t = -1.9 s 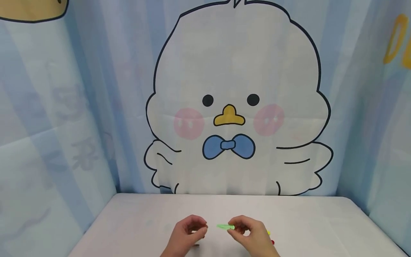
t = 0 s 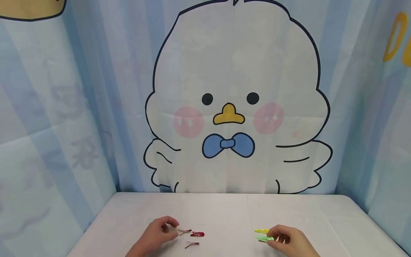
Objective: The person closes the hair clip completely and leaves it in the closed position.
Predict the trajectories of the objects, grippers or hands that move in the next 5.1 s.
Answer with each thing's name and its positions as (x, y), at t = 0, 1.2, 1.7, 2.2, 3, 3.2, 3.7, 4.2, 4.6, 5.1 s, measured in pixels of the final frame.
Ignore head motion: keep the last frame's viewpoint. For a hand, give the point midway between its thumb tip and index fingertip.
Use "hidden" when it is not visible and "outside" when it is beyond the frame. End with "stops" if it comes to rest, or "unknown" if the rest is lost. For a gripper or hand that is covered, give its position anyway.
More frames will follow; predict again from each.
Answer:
green snap hair clip: (265, 239) hidden hidden hidden (276, 254) hidden hidden hidden hidden hidden
red snap hair clip: (184, 232) (184, 232) (185, 232) (184, 231) (187, 223) (191, 223) (200, 223) (212, 220) (219, 219) (223, 222)
left hand: (180, 228) (182, 231) (182, 231) (181, 228) (184, 220) (188, 219) (197, 219) (207, 215) (214, 214) (218, 216)

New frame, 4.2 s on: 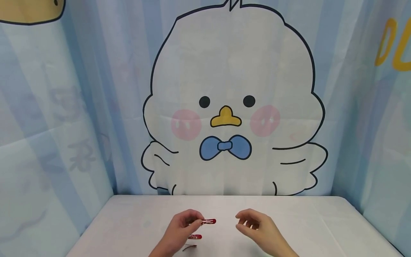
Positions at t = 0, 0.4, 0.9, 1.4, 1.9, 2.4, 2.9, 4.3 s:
red snap hair clip: (208, 221) (215, 221) (219, 223) (219, 222) (219, 223) (219, 224) (218, 224) (225, 223)
left hand: (204, 217) (211, 216) (215, 218) (215, 218) (216, 220) (215, 222) (214, 221) (197, 222)
right hand: (237, 220) (230, 219) (224, 219) (224, 219) (223, 219) (223, 220) (221, 221) (230, 223)

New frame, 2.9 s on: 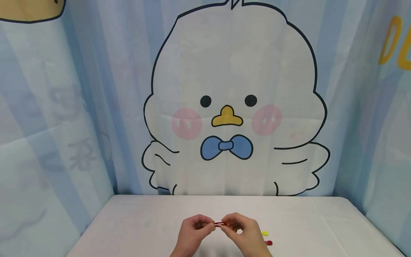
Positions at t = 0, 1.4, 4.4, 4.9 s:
left hand: (215, 221) (198, 223) (186, 246) (186, 242)
right hand: (222, 222) (231, 224) unknown

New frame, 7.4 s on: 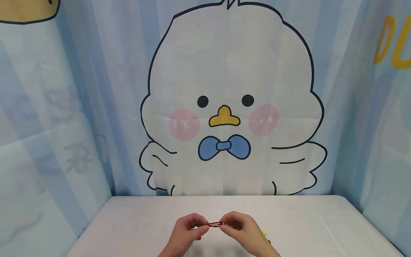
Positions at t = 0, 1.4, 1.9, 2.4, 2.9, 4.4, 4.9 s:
red snap hair clip: (215, 224) (215, 227) (216, 226) (217, 227) (216, 227) (235, 221) (237, 228)
left hand: (210, 222) (211, 223) (212, 224) (212, 224) (213, 224) (188, 222) (188, 231)
right hand: (221, 223) (219, 225) (218, 224) (219, 225) (219, 225) (237, 222) (239, 228)

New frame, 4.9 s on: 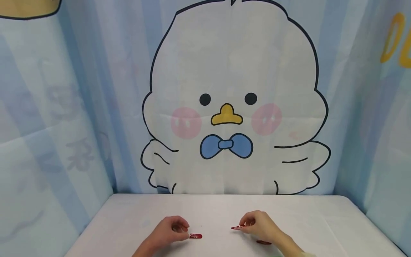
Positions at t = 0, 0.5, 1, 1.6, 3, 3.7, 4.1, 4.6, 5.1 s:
red snap hair clip: (195, 236) (195, 236) (195, 236) (196, 237) (206, 219) (216, 221) (216, 222) (215, 224) (215, 226)
left hand: (190, 229) (191, 234) (192, 235) (192, 235) (203, 215) (212, 215) (212, 217) (212, 221) (211, 223)
right hand: (241, 227) (243, 232) (241, 227) (240, 224) (230, 217) (222, 218) (222, 218) (220, 220) (220, 222)

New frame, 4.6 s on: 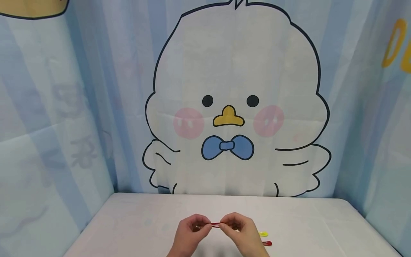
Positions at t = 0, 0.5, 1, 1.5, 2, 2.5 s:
red snap hair clip: (216, 225) (215, 226) (216, 226) (217, 228) (221, 223) (234, 228)
left hand: (212, 222) (211, 223) (211, 223) (212, 224) (208, 220) (200, 215)
right hand: (221, 221) (220, 223) (219, 223) (220, 226) (225, 222) (236, 226)

